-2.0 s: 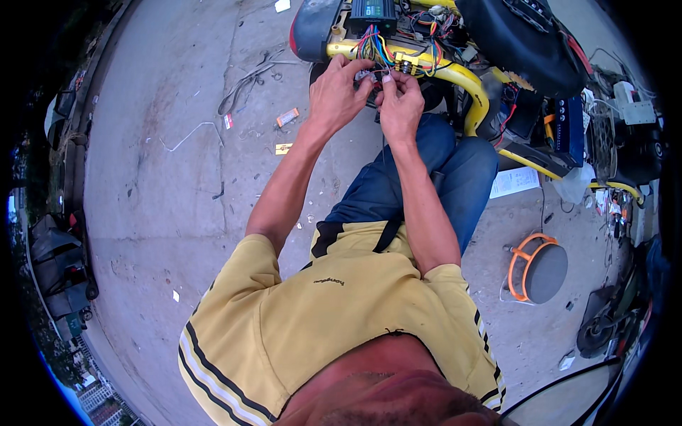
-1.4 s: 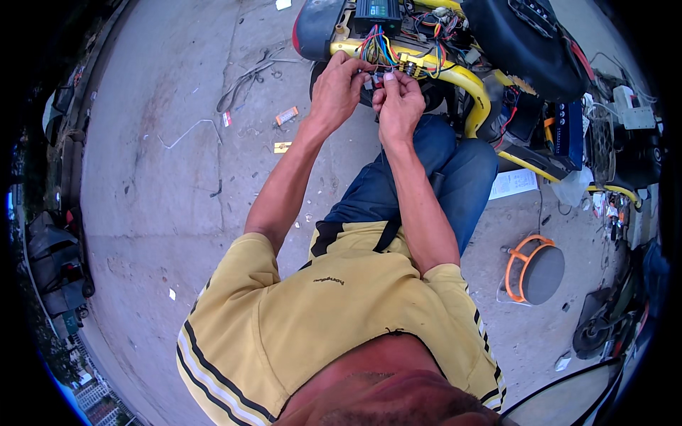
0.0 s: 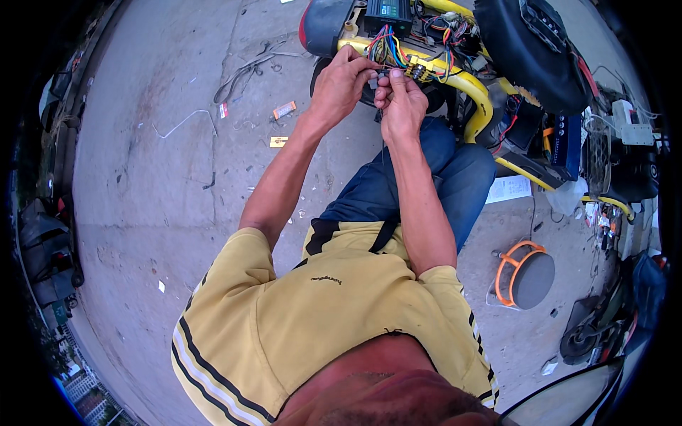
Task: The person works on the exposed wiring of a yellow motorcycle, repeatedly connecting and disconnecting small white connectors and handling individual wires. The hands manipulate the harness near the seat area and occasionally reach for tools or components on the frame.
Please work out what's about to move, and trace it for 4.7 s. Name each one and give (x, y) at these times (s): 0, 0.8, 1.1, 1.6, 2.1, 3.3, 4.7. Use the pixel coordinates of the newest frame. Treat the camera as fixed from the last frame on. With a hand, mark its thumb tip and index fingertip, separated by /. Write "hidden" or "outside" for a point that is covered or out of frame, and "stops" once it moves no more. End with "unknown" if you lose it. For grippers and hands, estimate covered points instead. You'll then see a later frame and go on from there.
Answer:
left hand: (371, 74)/(374, 66) (371, 75)/(371, 67) (371, 74)/(372, 66) (355, 77)/(357, 65) (354, 72)/(359, 66) (362, 67)/(358, 53) (366, 65)/(365, 57)
right hand: (396, 69)/(388, 76) (392, 72)/(385, 76) (391, 72)/(384, 74) (388, 92)/(389, 90) (365, 88)/(368, 77) (378, 62)/(380, 54) (380, 71)/(380, 66)

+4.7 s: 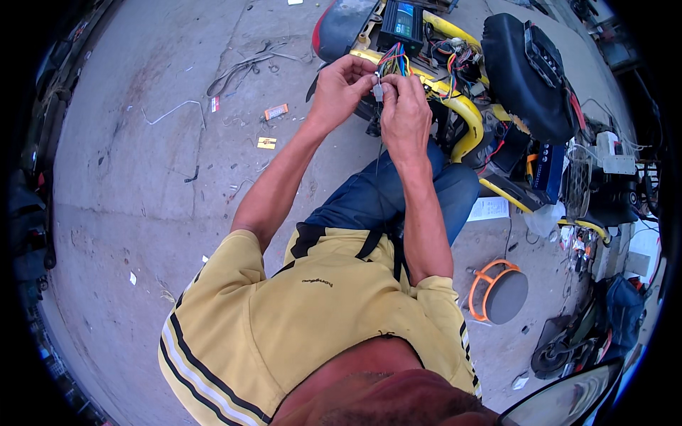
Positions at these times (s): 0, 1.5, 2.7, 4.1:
multicolored wire bundle with white connectors: (390, 67) (392, 67) (374, 68) (374, 71)
left hand: (372, 78)/(373, 69) (367, 76)/(369, 65) (345, 62)/(338, 68) (345, 68)/(340, 70)
right hand: (387, 85)/(387, 81) (376, 96)/(377, 83) (469, 154)/(477, 146) (502, 166)/(509, 158)

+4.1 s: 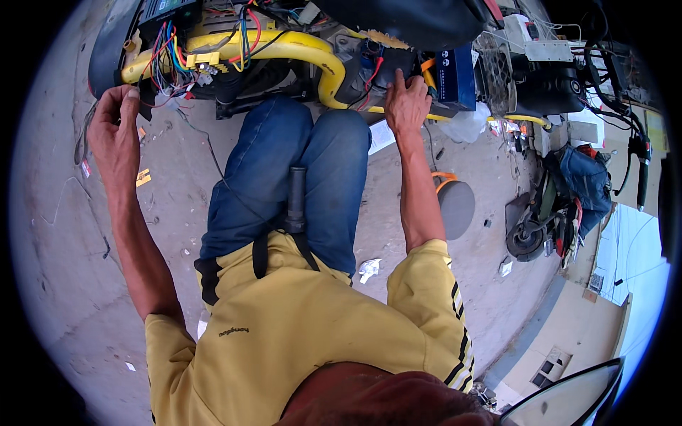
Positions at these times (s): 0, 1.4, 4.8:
right hand: (391, 86)/(398, 73) (395, 82)/(400, 70) (345, 121)/(347, 114)

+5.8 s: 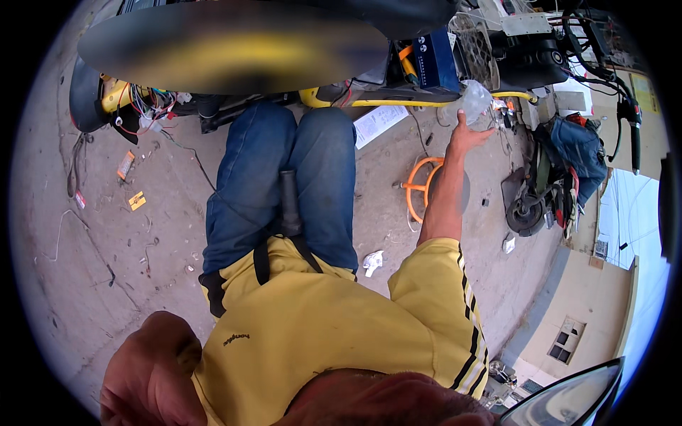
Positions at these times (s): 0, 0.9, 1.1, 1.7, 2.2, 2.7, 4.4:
clear plastic bag: (469, 103) (470, 97) (484, 69) (447, 46) (456, 45) (455, 52) hidden
right hand: (459, 110)/(492, 126) (478, 96)/(478, 100) (492, 69)/(493, 74) (438, 61)/(447, 54) (452, 64)/(458, 50) (450, 65)/(452, 56) (352, 151)/(357, 140)

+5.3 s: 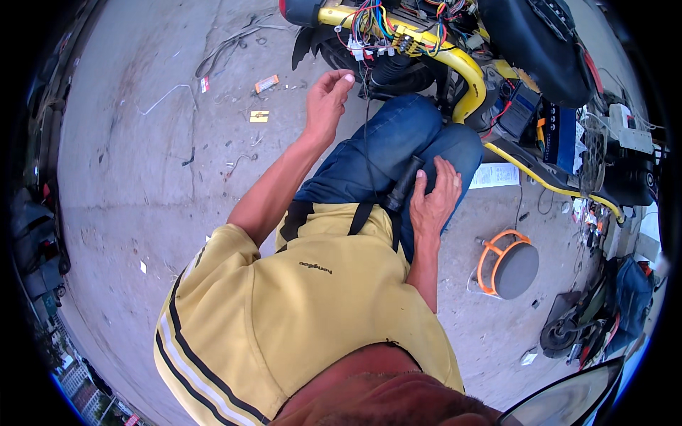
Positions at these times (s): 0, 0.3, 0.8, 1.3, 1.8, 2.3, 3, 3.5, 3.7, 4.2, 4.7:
left hand: (352, 79)/(352, 76) (361, 70)/(359, 68) (360, 68)/(358, 75) (348, 66)/(355, 71) (357, 67)/(357, 71) (357, 67)/(357, 73) (358, 68)/(353, 74) (354, 65)/(350, 66) (363, 70)/(360, 72) stops
right hand: (423, 174)/(437, 159) (419, 169)/(432, 155) (424, 173)/(438, 160) (423, 173)/(438, 160) (392, 108)/(399, 95) (369, 69)/(367, 69) (374, 64)/(373, 68) (374, 65)/(373, 69) (375, 65)/(374, 70) (376, 64)/(376, 68) (377, 63)/(371, 68)

